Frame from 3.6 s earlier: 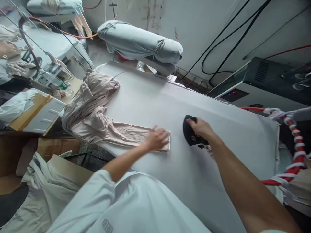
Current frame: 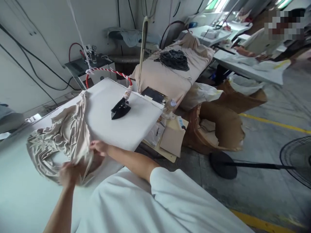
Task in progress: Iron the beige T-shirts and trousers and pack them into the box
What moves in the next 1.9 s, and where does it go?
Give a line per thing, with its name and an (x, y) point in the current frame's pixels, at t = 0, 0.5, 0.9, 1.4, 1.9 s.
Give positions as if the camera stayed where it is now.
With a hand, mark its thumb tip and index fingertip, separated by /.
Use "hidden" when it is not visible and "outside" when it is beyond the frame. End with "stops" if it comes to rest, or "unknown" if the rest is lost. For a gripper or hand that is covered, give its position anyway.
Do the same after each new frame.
beige long-sleeved T-shirt: (66, 142) (68, 144) (70, 145) (72, 146) (84, 145)

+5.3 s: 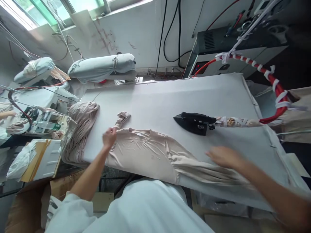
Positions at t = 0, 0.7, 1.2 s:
black steam iron: (194, 123) (180, 125) (154, 129)
beige long-sleeved T-shirt: (146, 154) (151, 153) (138, 153)
left hand: (119, 129)/(118, 132) (159, 127)/(151, 125) (127, 126)/(127, 127)
right hand: (190, 141)/(196, 149) (171, 130)/(177, 127) (146, 126)/(154, 127)

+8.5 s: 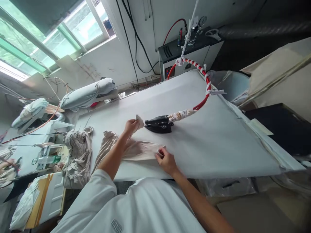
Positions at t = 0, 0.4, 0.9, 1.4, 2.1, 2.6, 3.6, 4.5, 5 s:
black steam iron: (159, 124) (159, 124) (159, 124) (159, 124) (159, 124) (159, 124) (143, 134) (180, 146) (189, 135)
beige long-sleeved T-shirt: (114, 148) (94, 166) (55, 182) (69, 176) (80, 177) (66, 163) (85, 163) (83, 158) (100, 146)
left hand: (142, 119)/(140, 124) (128, 133)/(127, 135) (115, 144)/(119, 143) (126, 150)/(123, 148) (140, 132)/(140, 126) (70, 162)/(71, 151) (119, 145)/(118, 143) (126, 133)/(126, 132) unknown
right hand: (155, 154)/(158, 154) (132, 131)/(131, 129) (124, 143)/(125, 145) (134, 142)/(134, 143) (131, 135)/(137, 135) (125, 111)/(129, 109) (132, 136)/(134, 132) (148, 134)/(154, 132) unknown

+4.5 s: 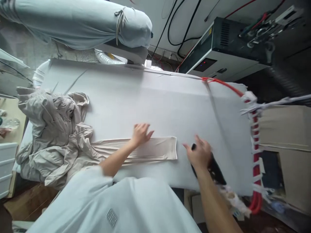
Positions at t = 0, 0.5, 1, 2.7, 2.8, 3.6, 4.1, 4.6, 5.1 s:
black steam iron: (208, 166) (224, 160) (224, 160) (224, 160) (224, 160) (217, 158) (187, 141) (125, 166) (128, 108)
beige long-sleeved T-shirt: (73, 155) (117, 146) (163, 137) hidden (309, 2) (160, 135) (160, 135) (160, 135) (150, 117)

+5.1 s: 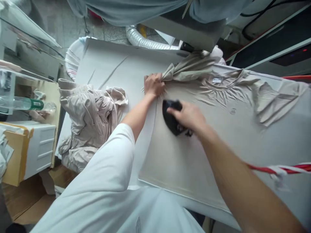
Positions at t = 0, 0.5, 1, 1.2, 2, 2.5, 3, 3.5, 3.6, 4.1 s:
black steam iron: (175, 118) (208, 165) outside outside outside outside outside (243, 175) (246, 175) (203, 169)
beige long-sleeved T-shirt: (204, 136) (198, 148) (211, 168) (214, 172) (201, 205) (230, 210) (221, 199) (202, 197) (201, 195) (196, 191)
left hand: (161, 84)/(162, 82) (155, 114)/(149, 113) (149, 177)/(144, 174) (147, 176)/(143, 162) (182, 184)/(183, 171) (242, 169)/(227, 155) (240, 164)/(222, 154) (192, 154)/(189, 150) (184, 149)/(181, 145) (177, 145)/(170, 142)
right hand: (167, 113)/(175, 111) (206, 164)/(210, 160) (267, 184)/(269, 176) (237, 190)/(232, 177) (212, 200)/(209, 183) (257, 180)/(249, 177) (305, 168)/(298, 163) (241, 168)/(243, 164) (240, 165)/(241, 162) (197, 169)/(203, 163)

